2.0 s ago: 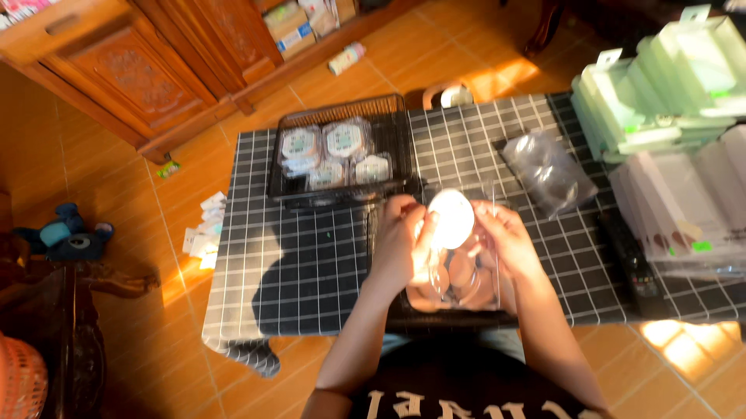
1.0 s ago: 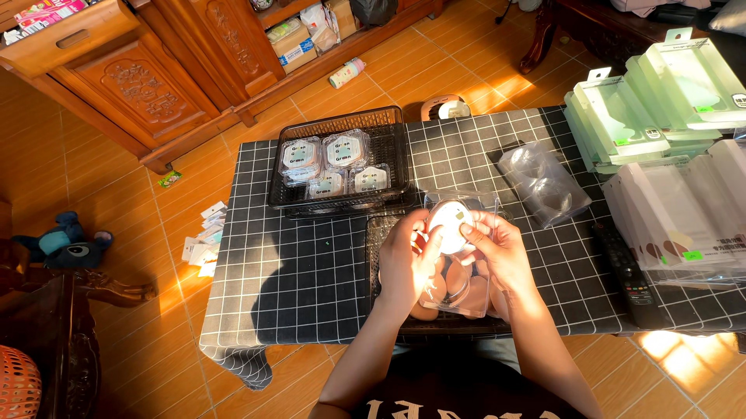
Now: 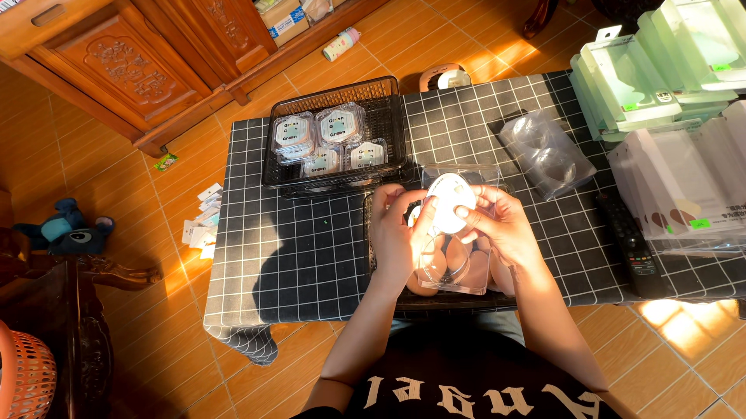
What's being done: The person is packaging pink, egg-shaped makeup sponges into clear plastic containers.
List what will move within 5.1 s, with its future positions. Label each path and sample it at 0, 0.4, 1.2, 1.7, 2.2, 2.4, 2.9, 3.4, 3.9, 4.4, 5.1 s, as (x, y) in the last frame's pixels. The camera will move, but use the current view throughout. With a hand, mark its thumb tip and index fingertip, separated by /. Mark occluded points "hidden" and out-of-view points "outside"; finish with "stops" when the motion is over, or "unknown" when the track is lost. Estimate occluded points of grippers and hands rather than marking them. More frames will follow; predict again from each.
clear plastic two-cavity tray: (457, 230) (454, 234) (455, 233) (460, 215) (524, 183) (516, 189) (512, 185) (501, 187) (485, 184) (486, 182) (487, 178)
pink makeup sponge with white label: (450, 203) (446, 209) (448, 207) (443, 183) (524, 151) (510, 155) (504, 153) (495, 152) (480, 151) (483, 149) (487, 145)
pink makeup sponge with white label: hidden hidden hidden hidden (424, 219) (425, 219) (429, 215) (442, 211) (470, 216) stops
left hand: (431, 200)/(421, 195) (434, 200)/(426, 177) (441, 209)/(428, 184) (438, 197)/(418, 174) (407, 214)/(404, 214) (416, 216)/(405, 224) (420, 211)/(412, 208) (422, 200)/(420, 195) (456, 207)/(447, 199) (448, 207)/(441, 206) (444, 214)/(440, 212)
right hand: (452, 211)/(455, 194) (449, 221)/(456, 197) (452, 217)/(463, 216) (460, 220)/(460, 200) (535, 189)/(524, 177) (526, 192)/(517, 183) (518, 192)/(512, 178) (515, 187)/(504, 173) (506, 186)/(495, 170) (506, 185)/(497, 171) (510, 186)/(503, 174)

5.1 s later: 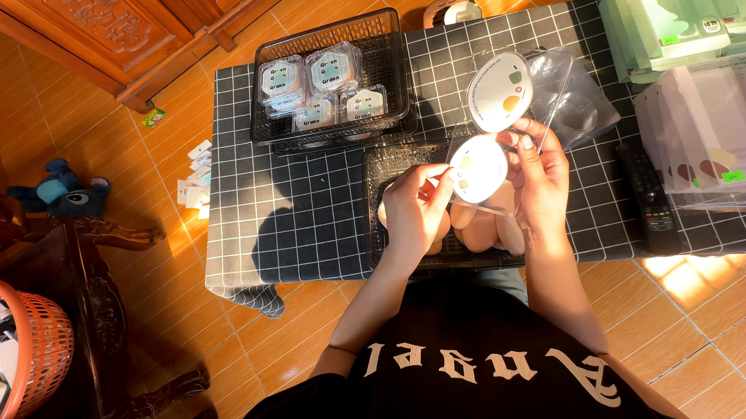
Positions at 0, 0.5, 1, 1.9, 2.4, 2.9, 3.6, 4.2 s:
clear plastic two-cavity tray: (498, 132) (498, 131) (478, 108) (467, 129) (436, 114) (491, 148) (475, 181) (477, 184)
pink makeup sponge with white label: (500, 92) (500, 90) (475, 71) (458, 97) (435, 79) (497, 108) (479, 147) (482, 153)
pink makeup sponge with white label: (478, 169) (478, 169) (469, 152) (460, 171) (441, 153) (494, 187) (478, 211) (476, 213)
left hand: (448, 174)/(444, 171) (451, 171)/(436, 150) (449, 177)/(438, 145) (449, 171)/(437, 143) (439, 159)/(425, 143) (443, 169)/(433, 138) (460, 159)/(457, 147) (466, 159)/(460, 155)
right hand: (523, 141)/(516, 126) (524, 138)/(514, 123) (464, 186)/(495, 132) (463, 173)/(474, 167) (471, 177)/(512, 132) (524, 160)/(502, 144) (482, 153)/(486, 148) (485, 156)/(489, 153)

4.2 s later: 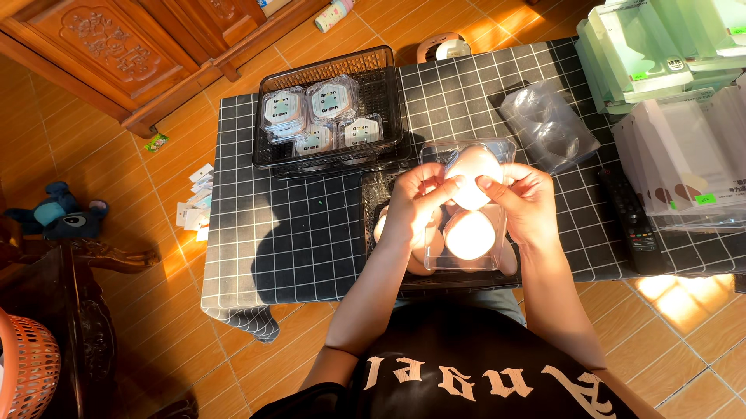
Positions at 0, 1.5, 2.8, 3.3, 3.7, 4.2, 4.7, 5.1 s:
clear plastic two-cavity tray: (470, 206) (481, 157) (467, 161) (474, 164) (473, 167) (449, 86) (438, 115) (438, 115)
pink makeup sponge with white label: (473, 177) (492, 123) (460, 127) (472, 131) (471, 133) (440, 67) (433, 97) (433, 97)
pink makeup sponge with white label: (470, 234) (480, 195) (460, 201) (465, 201) (464, 201) (449, 103) (441, 132) (441, 132)
left hand: (459, 182)/(453, 178) (461, 202)/(455, 176) (446, 206)/(436, 187) (452, 203)/(443, 191) (452, 201)/(443, 191) (458, 225)/(448, 202) (477, 248)/(476, 229) (476, 255)/(479, 242)
right hand: (476, 179)/(480, 177) (474, 189)/(490, 163) (467, 213)/(475, 182) (465, 208)/(477, 190) (463, 207)/(475, 192) (457, 99)/(459, 104) (452, 128)/(480, 121) (507, 146)/(543, 95)

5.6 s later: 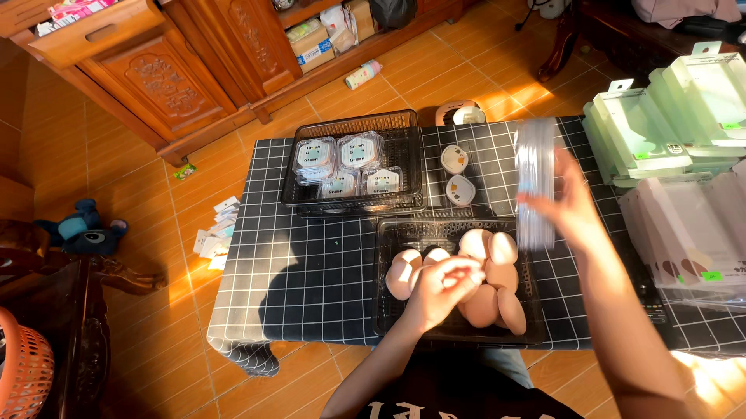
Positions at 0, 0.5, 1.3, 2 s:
stack of clear plastic trays: (535, 184) (477, 270) (473, 280) (470, 278)
left hand: (475, 273)/(477, 262) (463, 275)/(467, 270) (470, 284)/(475, 284) (462, 282)/(468, 275)
right hand: (504, 198)/(535, 158) (456, 289)/(462, 238) (464, 299)/(467, 280) (454, 291)/(460, 272)

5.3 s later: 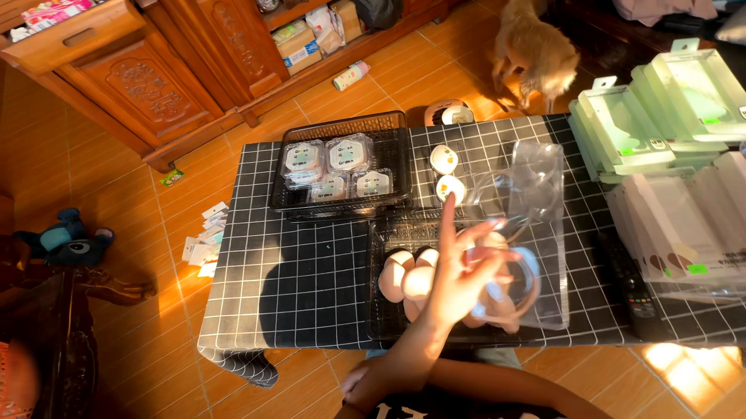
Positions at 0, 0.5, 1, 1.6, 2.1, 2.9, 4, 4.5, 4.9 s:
clear plastic two-cavity tray: (516, 250) (459, 263) (461, 259) (500, 264) (542, 264) (503, 278) (492, 281) stops
pink makeup sponge with white label: hidden hidden hidden hidden hidden (447, 223) (465, 245) (465, 251) (466, 251)
left hand: (494, 256)/(447, 197) (438, 265)/(416, 224) (390, 265)/(416, 220) (409, 246)/(438, 213) (434, 248)/(440, 237) (424, 233)/(422, 224) (449, 246)/(452, 236) (452, 252)/(452, 253) (454, 251)/(455, 253)

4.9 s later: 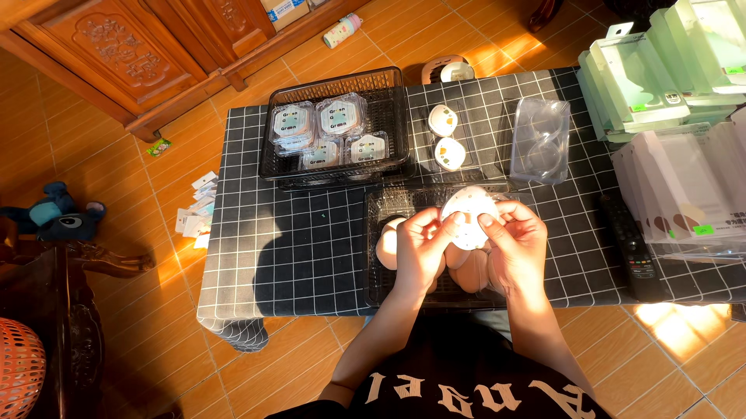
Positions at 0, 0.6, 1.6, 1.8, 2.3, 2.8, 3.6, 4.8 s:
clear plastic two-cavity tray: (492, 246) (492, 246) (492, 246) (492, 246) (492, 246) (492, 246) (492, 246) (533, 241)
pink makeup sponge with white label: (469, 218) (470, 222) (463, 215) (464, 218) (446, 201) (481, 207) (458, 232) (425, 210)
left hand: (457, 218)/(457, 220) (457, 222)/(453, 228) (475, 201)/(466, 195) (462, 200)/(457, 198) (449, 194)/(444, 182) (441, 209)/(440, 194) (444, 218)/(471, 229) (437, 182)/(448, 206)
right hand: (477, 215)/(483, 212) (478, 217)/(481, 214) (450, 231)/(453, 230) (449, 234)/(452, 234) (448, 238)/(463, 210) (488, 212)/(489, 198) (472, 228)/(466, 218) (513, 247)/(550, 221)

